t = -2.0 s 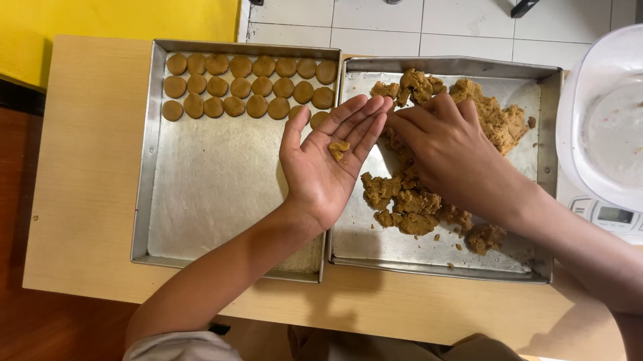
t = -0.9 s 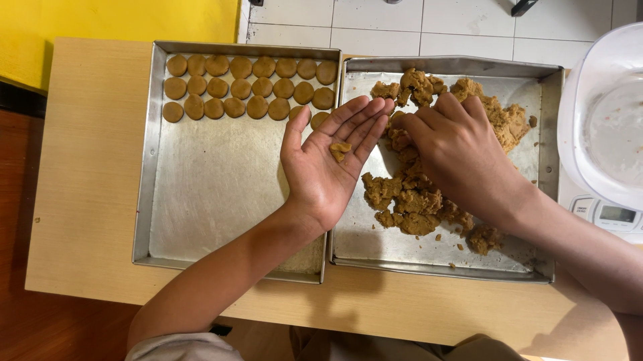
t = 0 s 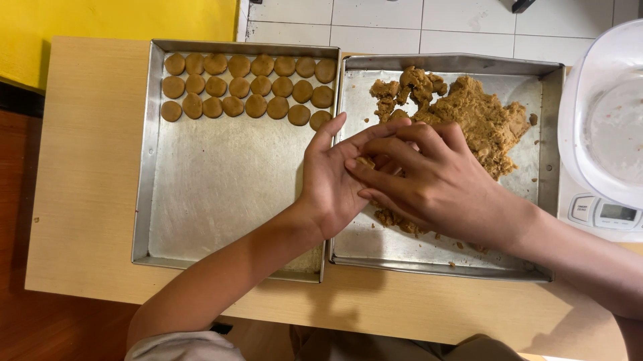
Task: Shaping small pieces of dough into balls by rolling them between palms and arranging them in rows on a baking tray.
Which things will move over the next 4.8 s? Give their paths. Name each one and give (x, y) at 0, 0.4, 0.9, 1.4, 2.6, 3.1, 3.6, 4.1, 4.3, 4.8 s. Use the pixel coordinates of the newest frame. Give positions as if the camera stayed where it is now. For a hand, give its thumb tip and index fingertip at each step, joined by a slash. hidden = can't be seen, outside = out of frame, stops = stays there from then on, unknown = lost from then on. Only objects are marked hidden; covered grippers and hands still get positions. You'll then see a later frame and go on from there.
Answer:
small crumbly piece of brown dough: (366, 162) (333, 152) (332, 150) (332, 152) (334, 154) stops
left hand: (347, 112)/(406, 122) (287, 105)/(361, 103) (291, 104)/(361, 102) (293, 105)/(360, 103) (305, 107)/(364, 107) (308, 106)/(372, 109) stops
right hand: (372, 205)/(353, 168) (401, 162)/(396, 145) (406, 205)/(364, 184) (383, 191)/(384, 171) (396, 201)/(392, 178) (389, 206)/(385, 184) (386, 198)/(384, 179) (389, 184)/(391, 177) (388, 189)/(386, 171) (387, 204)/(393, 181)

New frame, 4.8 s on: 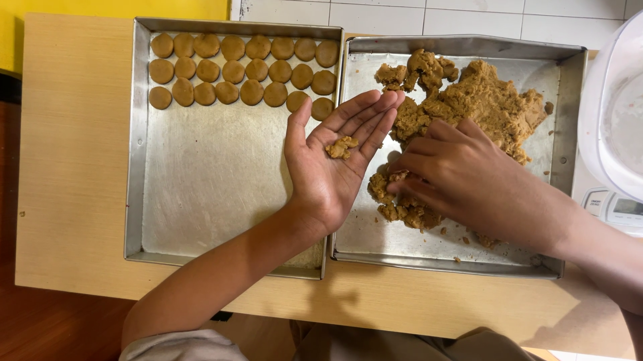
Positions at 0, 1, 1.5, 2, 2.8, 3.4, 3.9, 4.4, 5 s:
small crumbly piece of brown dough: (342, 147) (342, 148) (352, 152) (361, 167) (367, 165) (370, 165) (375, 177) hidden hidden
left hand: (310, 95)/(377, 97) (313, 98)/(380, 100) (327, 98)/(393, 105) (356, 105)/(427, 124) (354, 104)/(423, 120) (349, 103)/(421, 111) (345, 103)/(436, 108) (349, 107)/(429, 109) (343, 107)/(425, 110)
right hand: (391, 200)/(397, 175) (425, 188)/(399, 161) (412, 165)/(402, 147) (384, 184)/(370, 167) (386, 180)/(381, 170) (381, 195)/(371, 166) (373, 202)/(379, 161) (381, 209)/(371, 183) (398, 206)/(370, 182)

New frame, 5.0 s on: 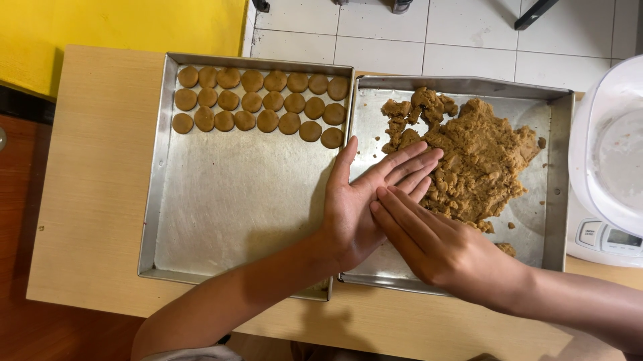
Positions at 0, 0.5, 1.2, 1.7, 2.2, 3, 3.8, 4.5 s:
left hand: (354, 139)/(427, 143) (349, 135)/(423, 133) (166, 313)/(155, 250) (105, 247)/(109, 197) (93, 245)/(109, 200) (85, 225)/(116, 198) (87, 223)/(117, 195) (101, 220)/(115, 189)
right hand: (403, 231)/(378, 208) (408, 246)/(395, 210) (492, 293)/(497, 278) (544, 309)/(572, 279) (556, 346)/(580, 296) (549, 316)/(579, 294) (538, 303)/(571, 318) (528, 320)/(584, 299)

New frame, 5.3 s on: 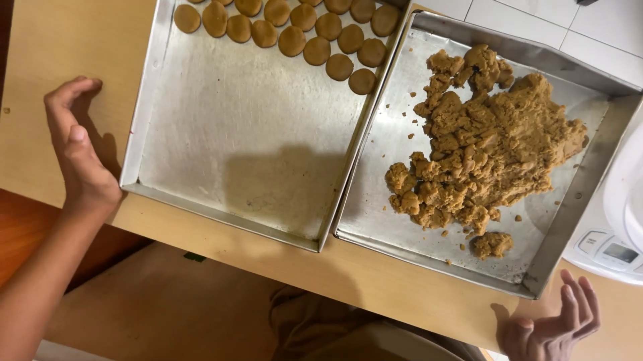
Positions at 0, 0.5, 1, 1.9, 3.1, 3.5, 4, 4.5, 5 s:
left hand: (77, 128)/(89, 84) (70, 121)/(94, 80) (67, 121)/(92, 80) (71, 118)/(95, 82) (68, 120)/(96, 82) (66, 119)/(93, 82) stops
right hand: (508, 306)/(564, 288) (528, 311)/(564, 285) (522, 310)/(561, 281) (499, 293)/(545, 302) (526, 319)/(576, 285) (499, 301)/(575, 284) (503, 294)/(569, 293) (532, 316)/(580, 286) (534, 318)/(581, 291)

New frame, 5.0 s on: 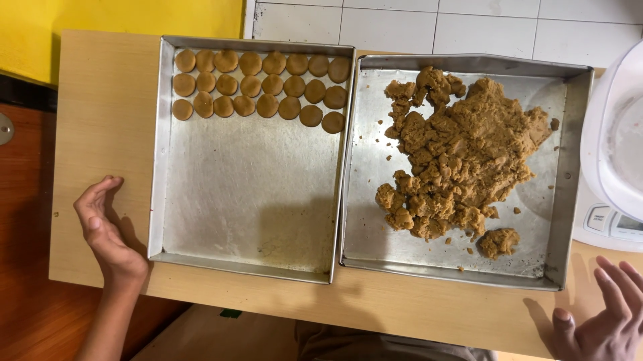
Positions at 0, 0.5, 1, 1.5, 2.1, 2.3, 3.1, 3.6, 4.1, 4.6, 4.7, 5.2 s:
left hand: (94, 219)/(110, 186) (38, 300)/(34, 227) (284, 129)/(349, 111) (340, 107)/(386, 102) (344, 112)/(385, 103) (338, 106)/(381, 99) (327, 102)/(375, 95) (327, 104)/(375, 95) (328, 103)/(377, 94) (364, 125)/(413, 117) (382, 135)/(434, 131) (390, 137)/(447, 146)
right hand: (563, 312)/(603, 274) (563, 358)/(599, 314) (450, 225)/(404, 194) (475, 196)/(416, 168) (490, 201)/(458, 175) (478, 183)/(453, 165) (480, 183)/(463, 163) (432, 222)/(389, 207) (409, 235)/(392, 210) (414, 209)/(405, 185) (412, 200)/(402, 174) unknown

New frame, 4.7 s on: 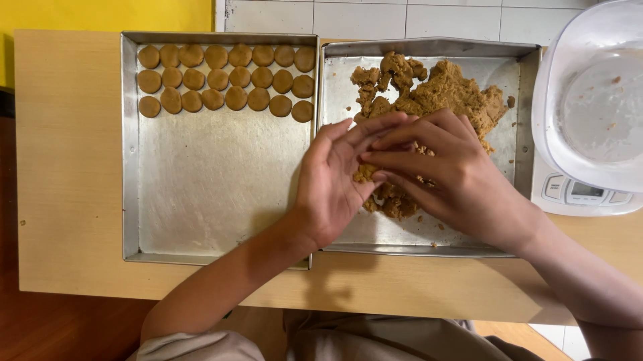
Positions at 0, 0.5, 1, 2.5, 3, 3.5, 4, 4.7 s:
small rounded lump of brown dough: (365, 173) (371, 176) (367, 170) (365, 162) (338, 158) (361, 161) hidden hidden
left hand: (347, 121)/(397, 115) (354, 122)/(408, 128) (340, 117)/(398, 115) (338, 125)/(393, 118) (304, 135)/(356, 116) (318, 126)/(376, 112) (323, 118)/(396, 107) (339, 116)/(423, 122)

